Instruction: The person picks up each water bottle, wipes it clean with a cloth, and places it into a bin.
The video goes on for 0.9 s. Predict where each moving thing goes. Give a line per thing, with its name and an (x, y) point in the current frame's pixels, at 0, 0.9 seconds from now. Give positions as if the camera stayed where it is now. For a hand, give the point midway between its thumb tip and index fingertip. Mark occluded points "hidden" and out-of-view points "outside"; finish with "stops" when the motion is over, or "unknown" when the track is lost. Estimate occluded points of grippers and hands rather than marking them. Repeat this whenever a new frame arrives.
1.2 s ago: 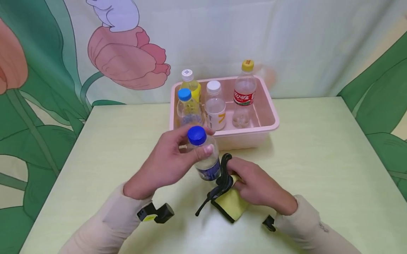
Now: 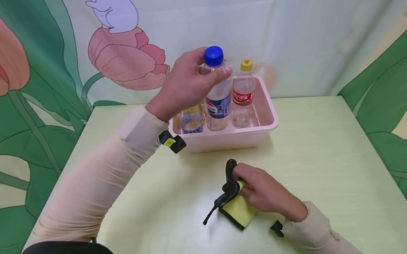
Pepsi bottle with dark blue cap: (216, 90) (222, 112)
yellow and black cloth: (235, 201) (227, 190)
left hand: (221, 74) (223, 104)
right hand: (232, 180) (224, 172)

